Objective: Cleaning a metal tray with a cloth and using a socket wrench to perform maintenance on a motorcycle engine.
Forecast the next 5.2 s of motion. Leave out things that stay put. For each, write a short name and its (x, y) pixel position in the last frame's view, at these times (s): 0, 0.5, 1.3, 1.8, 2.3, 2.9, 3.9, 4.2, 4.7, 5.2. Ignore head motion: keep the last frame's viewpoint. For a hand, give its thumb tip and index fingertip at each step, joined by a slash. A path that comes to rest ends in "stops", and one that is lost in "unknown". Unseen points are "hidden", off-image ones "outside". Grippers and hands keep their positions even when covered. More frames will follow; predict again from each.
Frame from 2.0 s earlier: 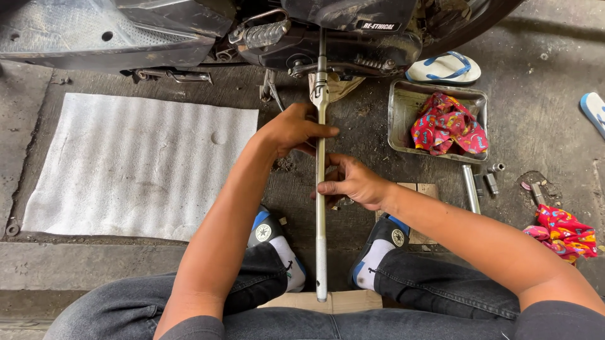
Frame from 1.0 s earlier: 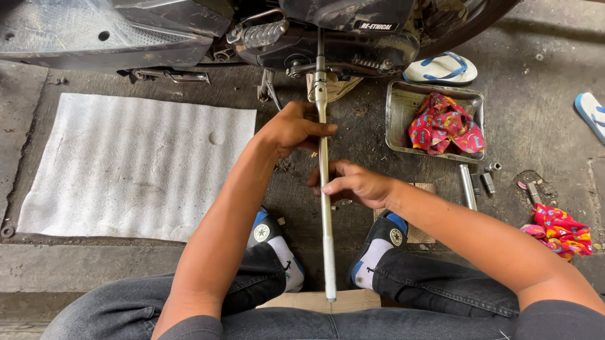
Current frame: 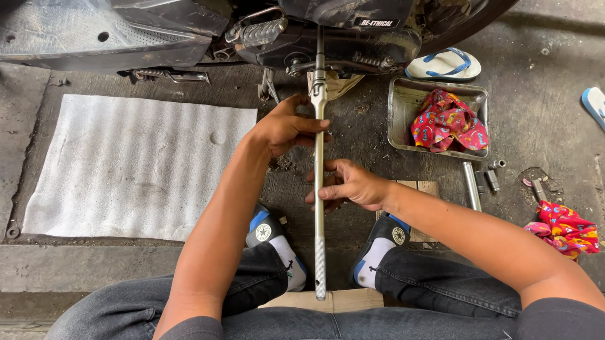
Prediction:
left hand: (329, 123)/(315, 104) (332, 129)/(328, 120) (324, 129)/(333, 115) (340, 133)/(334, 123) (331, 127)/(327, 107) (333, 123)/(319, 97) (326, 109)/(307, 83) (330, 110)/(311, 93) (329, 109)/(319, 99) (338, 110)/(312, 85)
right hand: (318, 195)/(311, 183) (324, 185)/(318, 179) (322, 199)/(314, 185) (321, 192)/(317, 183) (316, 188)/(308, 180) (312, 189)/(317, 190) (328, 191)/(312, 175) (315, 192)/(316, 176) (311, 188)/(312, 164) (316, 185)/(317, 174)

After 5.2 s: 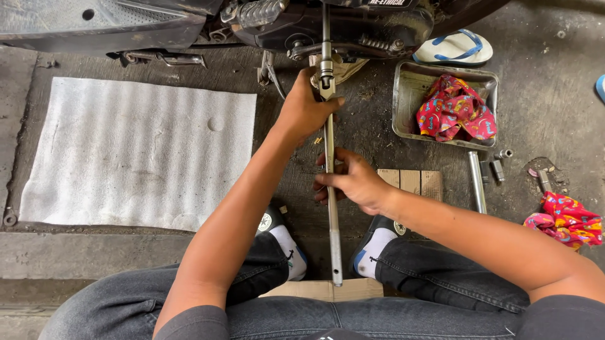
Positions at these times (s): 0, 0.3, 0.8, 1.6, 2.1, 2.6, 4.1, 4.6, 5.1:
long chrome socket wrench: (329, 144) (320, 144) (321, 148) (324, 148) (336, 138) (346, 144) (347, 147) (338, 148) (363, 127)
small dark bolt: hidden hidden hidden hidden (361, 58) (381, 86) (379, 123) (377, 125) (438, 109)
left hand: (340, 97)/(312, 70) (334, 59)/(312, 25) (327, 56)/(307, 5) (327, 86)/(318, 38) (351, 110)/(344, 78) (361, 126)/(357, 98) (356, 123)/(359, 144) (347, 121)/(350, 141) (378, 79)/(381, 103)
right hand: (317, 177)/(318, 165) (314, 185)/(319, 165) (315, 187)/(323, 177) (322, 205)/(319, 203) (322, 185)/(326, 184) (378, 106)/(365, 89) (371, 132)/(373, 130) (379, 131)/(376, 129) (379, 183)/(368, 157)

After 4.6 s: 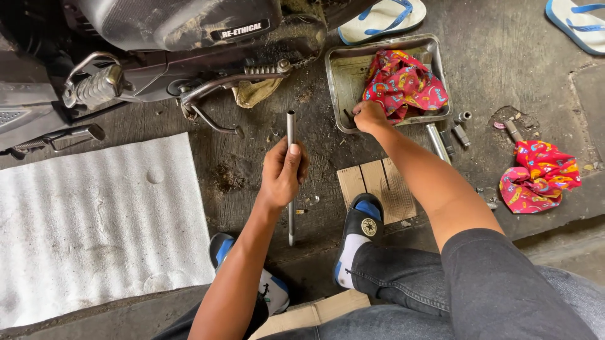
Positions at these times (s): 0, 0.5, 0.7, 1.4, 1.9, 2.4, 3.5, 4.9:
long chrome socket wrench: (291, 175) (307, 150) (319, 138) (325, 157) (331, 158) (330, 160) (335, 166) (334, 155)
small dark bolt: (348, 114) (363, 108) stops
left hand: (291, 144)/(304, 161) (306, 95)/(319, 118) (303, 61)/(319, 83) (296, 61)/(315, 70) (318, 101)/(323, 102) (315, 97)/(329, 110) (309, 96)/(324, 114) (338, 118)/(330, 124)
right hand: (357, 114)/(354, 112) (350, 193)/(337, 163) (336, 211)/(322, 183) (337, 199)/(327, 208) (341, 176)/(324, 192) (340, 179)/(329, 187) (340, 179)/(331, 188) (338, 181)/(334, 185)

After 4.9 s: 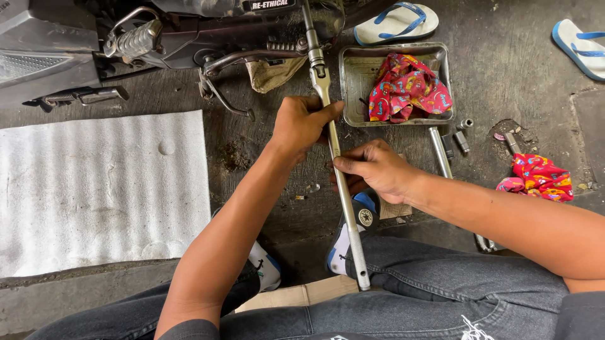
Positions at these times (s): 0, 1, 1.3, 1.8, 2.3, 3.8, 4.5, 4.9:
long chrome socket wrench: (334, 140) (332, 137) (330, 141) (328, 143) (319, 145) (347, 150) stops
left hand: (340, 106)/(333, 113) (341, 112)/(328, 115) (328, 111)/(335, 109) (340, 113)/(333, 110) (320, 112)/(329, 103) (355, 126)/(348, 129) (356, 124)/(340, 126) (356, 120)/(345, 128)
right hand: (334, 163)/(331, 167) (331, 164)/(335, 166) (325, 156)/(331, 168) (321, 175)/(331, 175) (319, 182)/(321, 180) (349, 188)/(338, 181) (344, 175)/(342, 174) (338, 176)/(344, 179)

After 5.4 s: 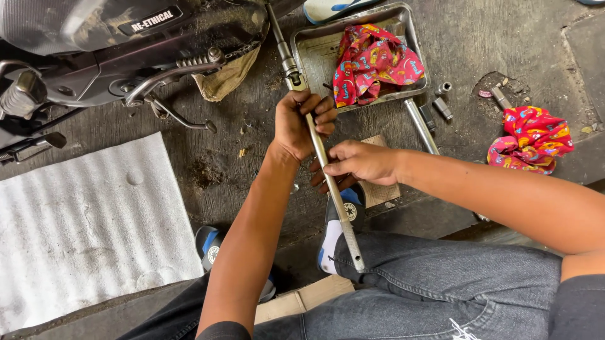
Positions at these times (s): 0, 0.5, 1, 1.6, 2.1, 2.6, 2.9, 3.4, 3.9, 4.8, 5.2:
long chrome socket wrench: (316, 139) (319, 138) (317, 138) (319, 137) (317, 141) (300, 185) (297, 171) (297, 167) (300, 168) (304, 165) (310, 161)
left hand: (306, 90)/(299, 107) (316, 79)/(312, 97) (319, 89)/(310, 101) (309, 73)/(306, 103) (295, 80)/(309, 91) (281, 135)/(286, 140) (277, 114)/(282, 119) (276, 112)/(283, 116) (274, 111)/(281, 115) (269, 116)/(288, 121) (312, 135)/(305, 143)
right hand: (326, 172)/(314, 171) (322, 168)/(311, 166) (319, 179)/(334, 170) (331, 178)/(319, 169) (305, 185)/(317, 161) (299, 218)/(303, 214) (295, 196)/(298, 195) (293, 193)/(299, 192) (297, 189)/(301, 188) (308, 192)/(308, 187) (305, 193)/(318, 183)

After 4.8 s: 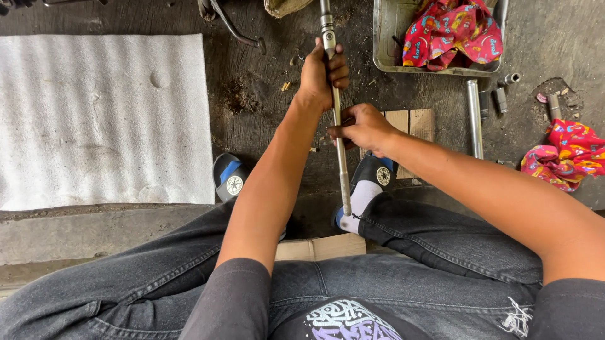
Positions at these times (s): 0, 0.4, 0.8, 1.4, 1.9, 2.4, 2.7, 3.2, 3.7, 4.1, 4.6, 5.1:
long chrome socket wrench: (337, 104) (342, 103) (340, 89) (336, 87) (336, 92) (327, 124) (322, 112) (325, 103) (324, 102) (321, 101) (321, 103) (325, 98)
left hand: (316, 37)/(337, 49) (353, 75)/(340, 82) (349, 59)/(346, 63) (333, 51)/(337, 53) (330, 42)/(353, 48) (325, 57)/(315, 53) (311, 43)/(304, 39) (313, 26)/(308, 25) (314, 26)/(306, 25) (326, 32)/(308, 41) (298, 30)/(318, 36) (304, 22)/(327, 43)
right hand: (332, 133)/(333, 129) (327, 134)/(341, 128) (332, 124)/(337, 119) (331, 129)/(331, 123) (338, 130)/(329, 119) (318, 163)/(328, 157) (315, 148)/(321, 144) (318, 135)/(324, 132) (318, 132)/(321, 131) (324, 126)/(315, 127) (327, 127)/(317, 125) (324, 115)/(323, 106)

